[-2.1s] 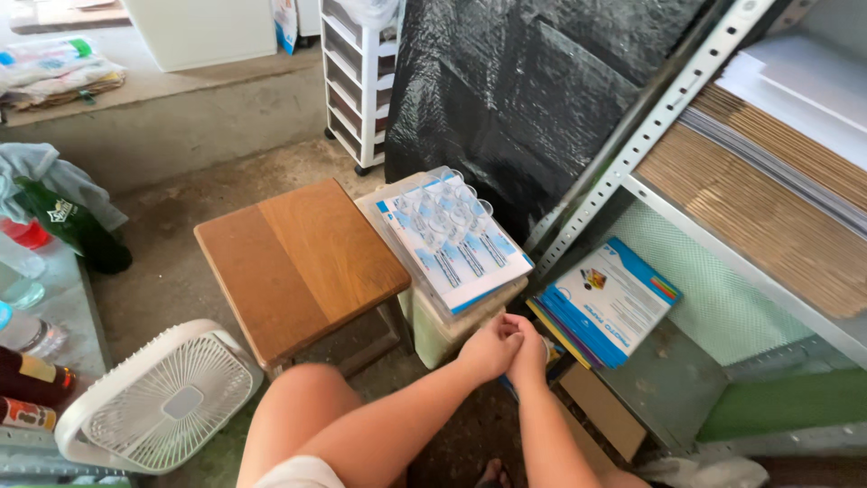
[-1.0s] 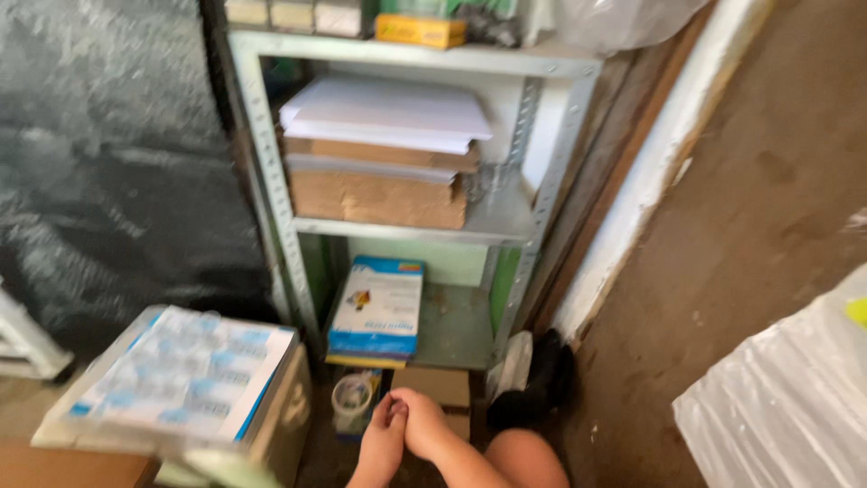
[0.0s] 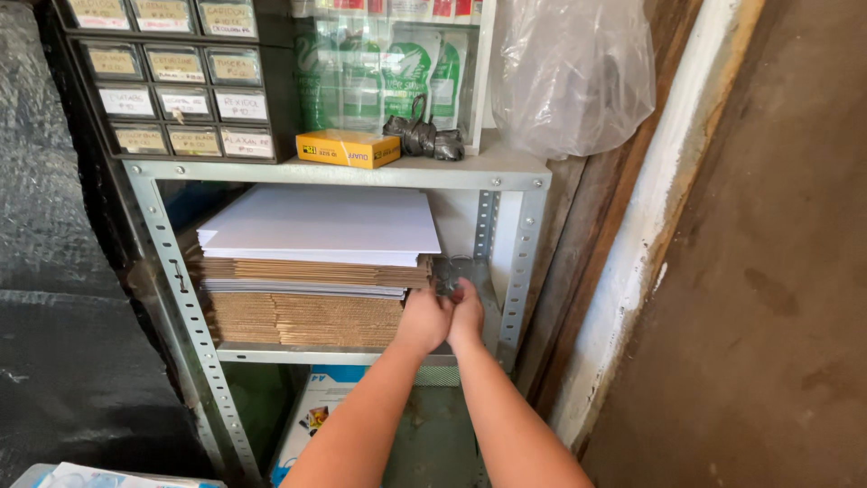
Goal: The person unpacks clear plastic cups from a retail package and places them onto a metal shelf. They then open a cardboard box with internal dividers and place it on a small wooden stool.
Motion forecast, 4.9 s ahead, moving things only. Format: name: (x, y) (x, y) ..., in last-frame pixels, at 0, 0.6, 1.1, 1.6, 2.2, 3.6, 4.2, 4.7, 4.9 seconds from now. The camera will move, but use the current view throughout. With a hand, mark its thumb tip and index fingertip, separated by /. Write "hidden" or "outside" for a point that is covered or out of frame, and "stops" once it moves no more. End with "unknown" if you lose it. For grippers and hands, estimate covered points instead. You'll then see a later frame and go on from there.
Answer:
clear plastic cup: (442, 283) (444, 283) (452, 291) (447, 330) (304, 429) outside outside stops
left hand: (453, 297)/(446, 280) (456, 289)/(437, 288) (458, 304)/(446, 287) (451, 370)/(435, 329) outside/(281, 440) outside outside outside outside
right hand: (463, 276)/(453, 279) (440, 285)/(443, 281) (464, 290)/(452, 297) (455, 339)/(453, 341) (296, 466)/(320, 434) outside outside outside outside

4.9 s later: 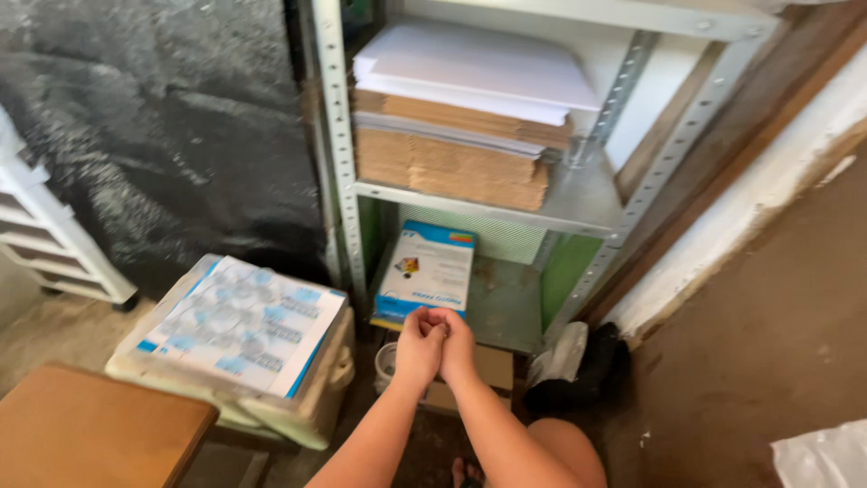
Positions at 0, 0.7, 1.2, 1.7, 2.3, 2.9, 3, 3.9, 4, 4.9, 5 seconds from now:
clear plastic cup: (575, 139) (575, 139) (575, 139) (575, 139) (567, 196) (572, 179) (571, 179) (562, 206) (554, 210) (318, 309) (305, 314)
clear plastic cup: (577, 152) (578, 145) (574, 148) (569, 152) (554, 186) (585, 187) (585, 185) (592, 192) stops
left hand: (448, 325)/(430, 308) (575, 186)/(563, 170) (574, 178)/(560, 163) (565, 199)/(547, 177) (558, 230)/(534, 204) (551, 201)/(544, 164) (554, 202)/(545, 164) (548, 228)/(545, 194) (536, 240)/(533, 206) (332, 333)/(308, 317) (323, 336)/(294, 325)
right hand: (429, 323)/(428, 302) (560, 152)/(562, 149) (548, 149)/(553, 145) (556, 161)/(550, 174) (558, 195)/(556, 176) (548, 206)/(569, 187) (546, 205)/(567, 187) (535, 219)/(571, 206) (524, 232)/(561, 216) (321, 337)/(336, 304) (302, 339)/(324, 305)

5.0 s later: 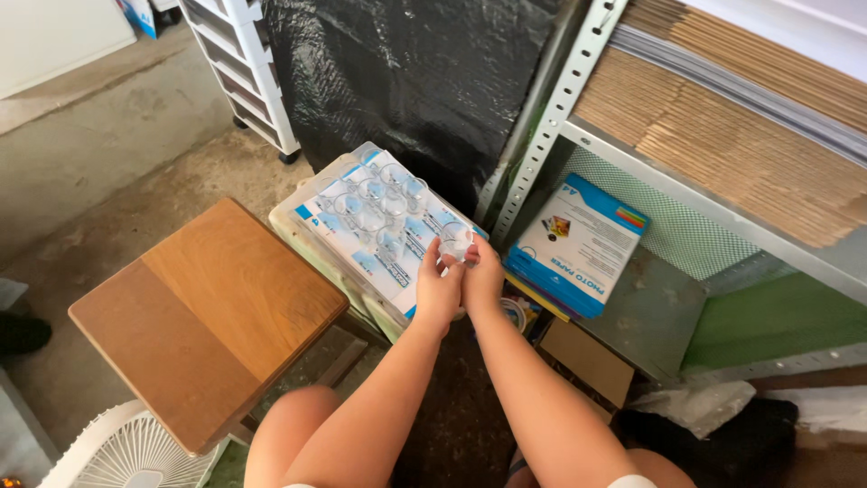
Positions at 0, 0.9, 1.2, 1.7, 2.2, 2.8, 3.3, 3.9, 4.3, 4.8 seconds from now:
clear plastic cup: (455, 243) (415, 234) stops
clear plastic cup: outside outside outside outside outside outside outside outside (737, 240) (503, 234)
left hand: (466, 275)/(440, 247) (428, 247)/(408, 247) (431, 247)/(409, 244) (474, 281)/(471, 267) (668, 307)/(649, 283) outside outside outside (739, 292)/(705, 228) (517, 272)/(484, 236)
right hand: (440, 263)/(472, 237) (404, 249)/(424, 222) (408, 239)/(428, 215) (460, 247)/(482, 227) (645, 283)/(671, 272) outside outside (851, 267)/outside (684, 259)/(741, 245) (512, 249)/(517, 236)

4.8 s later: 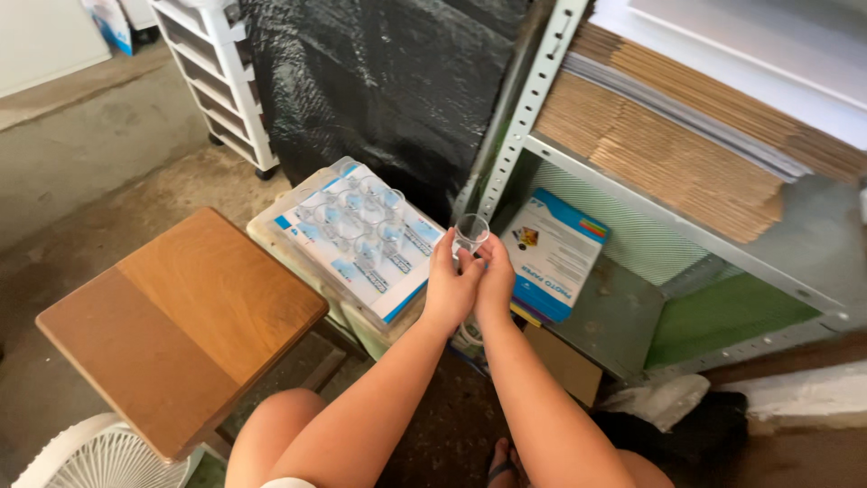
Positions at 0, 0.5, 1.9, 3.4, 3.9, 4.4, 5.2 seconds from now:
clear plastic cup: (470, 235) (428, 239) (413, 224) stops
cardboard box with dividers: hidden hidden hidden outside outside (687, 469) (353, 294)
left hand: (484, 269)/(453, 237) (445, 258)/(413, 240) (439, 247)/(415, 241) outside/(601, 467) outside/(614, 479) (624, 437)/(637, 404) (282, 333)/(256, 309)
right hand: (479, 249)/(484, 238) (417, 259)/(439, 232) (424, 270)/(417, 247) outside outside outside (417, 339)/(441, 309)

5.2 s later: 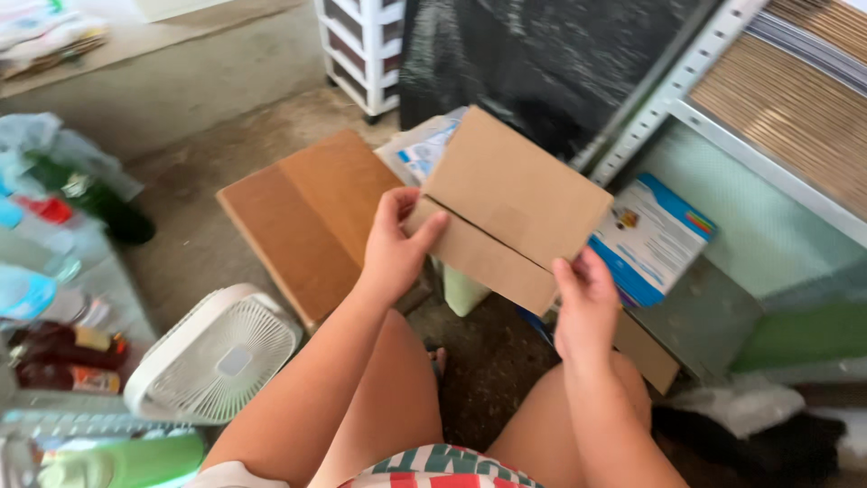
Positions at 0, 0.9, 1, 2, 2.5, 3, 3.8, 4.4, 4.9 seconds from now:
cardboard box with dividers: (507, 209) (333, 205) (336, 203) stops
left hand: (448, 223)/(423, 203) (304, 230)/(262, 224) (305, 229)/(267, 219) (311, 221)/(267, 209) (310, 231)/(266, 208) (316, 230)/(274, 208) (317, 237)/(281, 214) (306, 206)/(296, 188) (297, 200)/(289, 189)
right hand: (551, 263)/(575, 244) (394, 191)/(402, 173) (396, 189)/(403, 171) (392, 190)/(402, 169) (391, 200)/(403, 173) (366, 149)/(363, 130) (344, 144)/(354, 141) (391, 236)/(374, 201) (396, 238)/(378, 198)

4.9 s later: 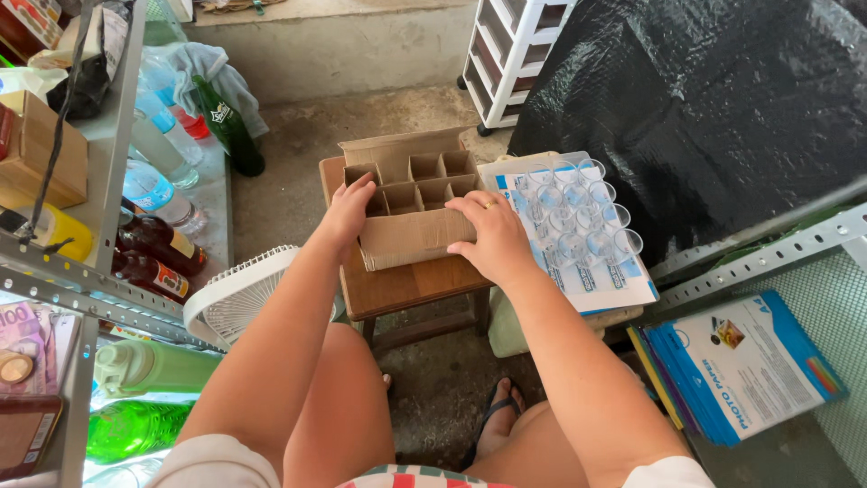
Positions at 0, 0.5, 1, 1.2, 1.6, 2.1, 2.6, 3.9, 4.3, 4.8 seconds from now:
left hand: (372, 193)/(370, 179) (390, 199)/(379, 175) (416, 204)/(415, 191) (415, 199)/(416, 190) (408, 205)/(413, 192) (392, 224)/(412, 191) (391, 223)/(406, 193) (403, 214)/(415, 188) (401, 214)/(415, 192) (392, 206)/(409, 193)
right hand: (454, 258)/(450, 214) (455, 267)/(457, 226) (454, 266)/(457, 227) (455, 271)/(460, 232) (450, 273)/(458, 229) (445, 253)/(450, 226) (443, 284)/(449, 231) (454, 324)/(451, 283) (466, 360)/(466, 358) (447, 367)/(467, 320)

